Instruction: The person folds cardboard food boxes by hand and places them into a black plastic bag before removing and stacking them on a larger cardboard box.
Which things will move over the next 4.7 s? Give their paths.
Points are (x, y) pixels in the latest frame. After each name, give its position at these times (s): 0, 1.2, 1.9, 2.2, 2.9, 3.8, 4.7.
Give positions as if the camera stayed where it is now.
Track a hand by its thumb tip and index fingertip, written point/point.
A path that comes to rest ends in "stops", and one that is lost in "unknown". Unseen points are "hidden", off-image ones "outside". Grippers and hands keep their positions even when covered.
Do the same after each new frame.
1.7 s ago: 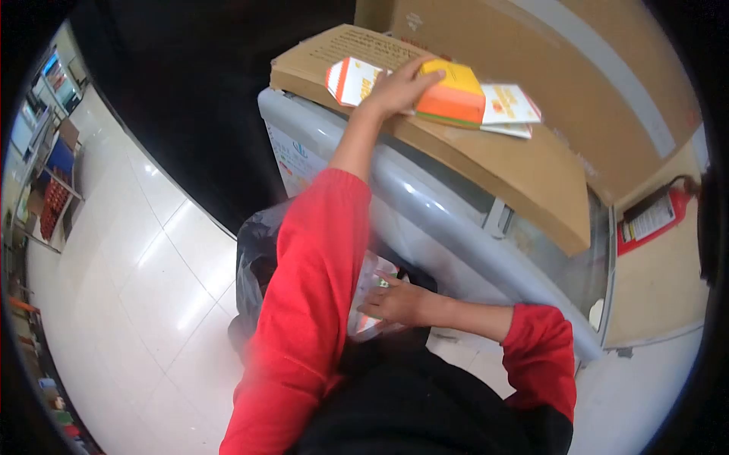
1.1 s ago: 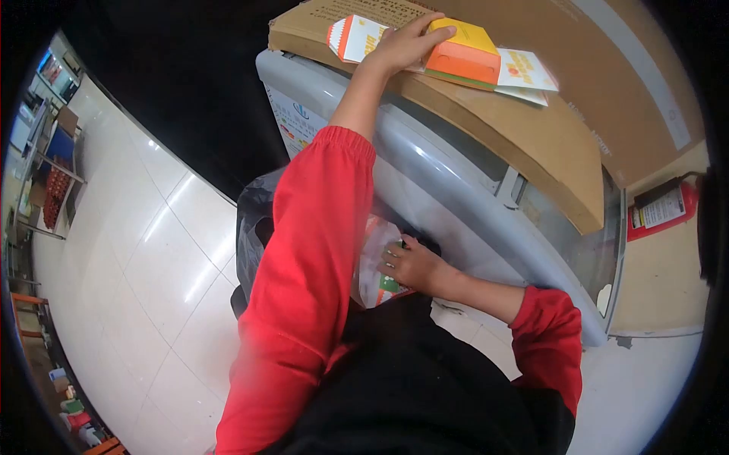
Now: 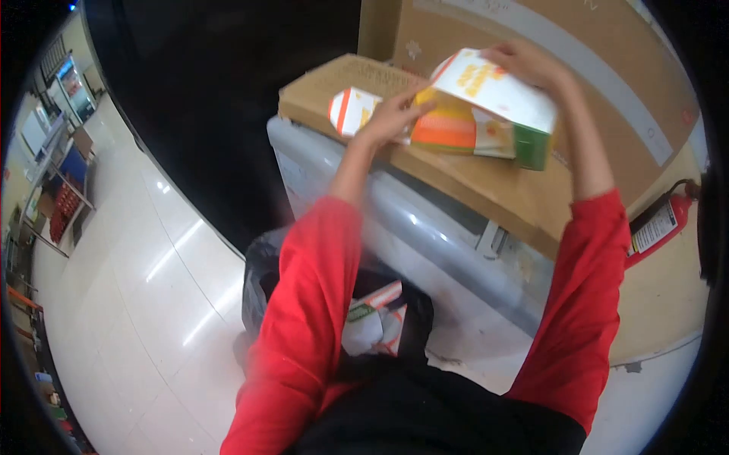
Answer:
stack of nested food boxes: (444, 123) (443, 133) (443, 142) (440, 144) (447, 142) stops
yellow, green and orange food box: (501, 102) (450, 103) (446, 113) (442, 116) (455, 121) (455, 127) (456, 119)
yellow, green and orange food box: (370, 313) (370, 313) (370, 313) (370, 313) (370, 313) (392, 302) (533, 240)
left hand: (436, 107)/(421, 92) (421, 93)/(412, 90) (338, 65)/(335, 64) (391, 99)/(404, 69) (455, 103)/(441, 81) stops
right hand: (482, 55)/(485, 63) (431, 51)/(442, 51) (455, 146)/(439, 88) (455, 152)/(435, 91) (448, 152)/(442, 96) (369, 327)/(378, 303) (543, 268)/(551, 234)

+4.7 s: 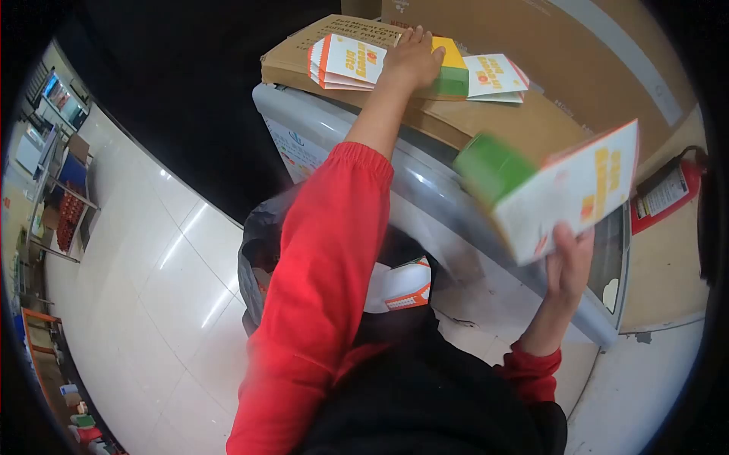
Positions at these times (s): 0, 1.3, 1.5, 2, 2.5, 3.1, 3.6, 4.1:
stack of nested food boxes: (444, 91) (432, 90) (437, 93) (476, 109) (482, 107) (482, 106) stops
yellow, green and orange food box: (541, 193) (435, 60) (436, 60) (484, 87) (486, 89) (485, 89) (483, 88) (480, 98)
yellow, green and orange food box: (399, 286) (399, 286) (399, 286) (399, 286) (399, 286) (383, 288) (352, 241) (482, 55)
left hand: (441, 48)/(426, 30) (423, 40)/(397, 28) (421, 45)/(407, 34) (466, 63)/(454, 52) (465, 112)/(453, 72) (392, 310)/(379, 282) (330, 285)/(317, 254) (441, 55)/(434, 45)
right hand: (553, 223)/(561, 186) (468, 79)/(493, 61) (495, 40)/(554, 25) (483, 122)/(498, 60) (492, 123)/(509, 74) unknown

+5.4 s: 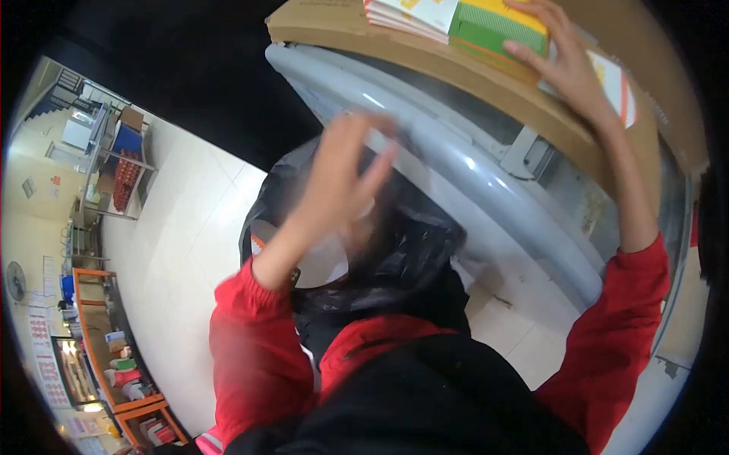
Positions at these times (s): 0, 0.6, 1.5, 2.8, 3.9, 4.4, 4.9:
stack of nested food boxes: (496, 51) (482, 54) (499, 45) (422, 49) (490, 63) (496, 65) (496, 65)
yellow, green and orange food box: (499, 23) (483, 32) (505, 10) hidden (497, 40) (516, 40) (516, 40)
yellow, green and orange food box: (313, 259) (332, 255) (377, 290) (484, 31) outside outside outside
left hand: (392, 151)/(390, 127) (326, 287)/(321, 263) (395, 319)/(403, 298) outside (544, 12)/outside (523, 26)/outside (526, 48)/outside
right hand: (514, 45)/(520, 0) (510, 48)/(516, 8) (512, 49)/(515, 5) (521, 84)/(529, 6) (510, 75)/(524, 13) (540, 34)/(535, 6) (580, 4)/outside

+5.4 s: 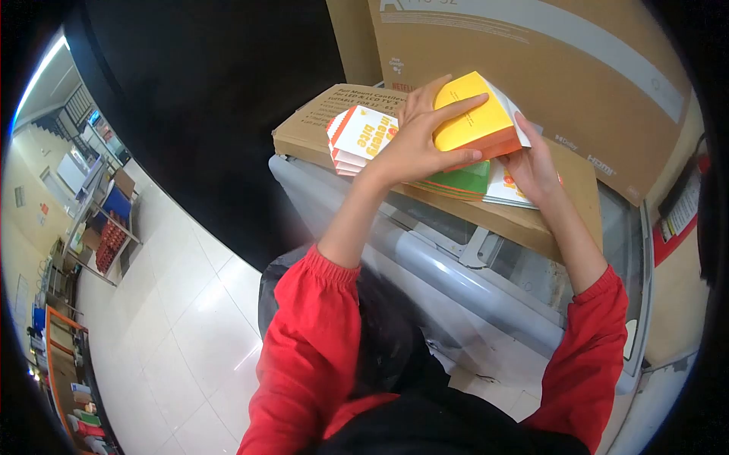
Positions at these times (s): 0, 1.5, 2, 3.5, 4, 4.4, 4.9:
stack of nested food boxes: (450, 189) (442, 183) (443, 175) (438, 167) (433, 166) (428, 174) (429, 177)
yellow, green and orange food box: (476, 117) (452, 148) (455, 147) (453, 143) (450, 143) (447, 147) (447, 149)
yellow, green and orange food box: (303, 329) (303, 329) (303, 329) (303, 329) (303, 329) (303, 329) (323, 315)
left hand: (478, 167)/(476, 98) (432, 138)/(425, 118) (435, 140)/(428, 120) (403, 140)/(399, 122) (381, 173)/(373, 140) (337, 348)/(336, 333) (346, 325)/(327, 312)
right hand: (521, 114)/(497, 111) (552, 103)/(604, 80) (458, 185)/(480, 122) (462, 181)/(480, 118) (457, 180)/(478, 121) (460, 179)/(465, 123) (459, 179)/(467, 124)

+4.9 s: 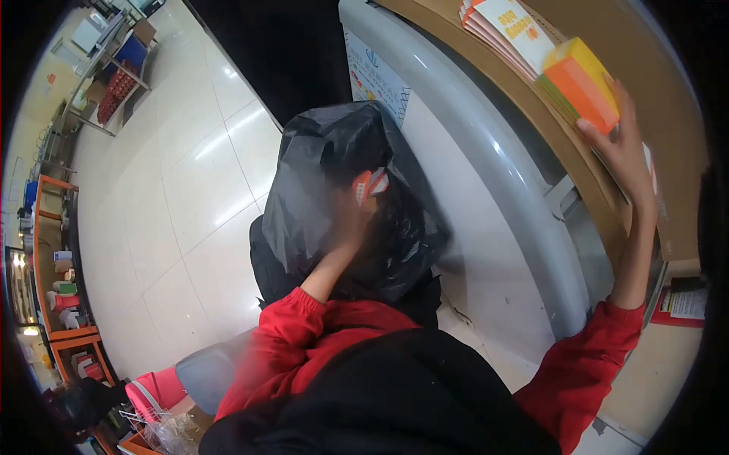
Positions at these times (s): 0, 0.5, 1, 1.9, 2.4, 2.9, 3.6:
stack of nested food boxes: (567, 100) (576, 100) (586, 100) (594, 115) (574, 105) (533, 21) outside
yellow, green and orange food box: (355, 193) (336, 209) (344, 177) (596, 82) (584, 80) (547, 18) outside
left hand: (368, 212)/(352, 189) (318, 225)/(310, 204) (321, 195)/(313, 172) (540, 30)/outside (531, 45)/(525, 29) (528, 51)/(513, 17) (159, 327)/(142, 316)

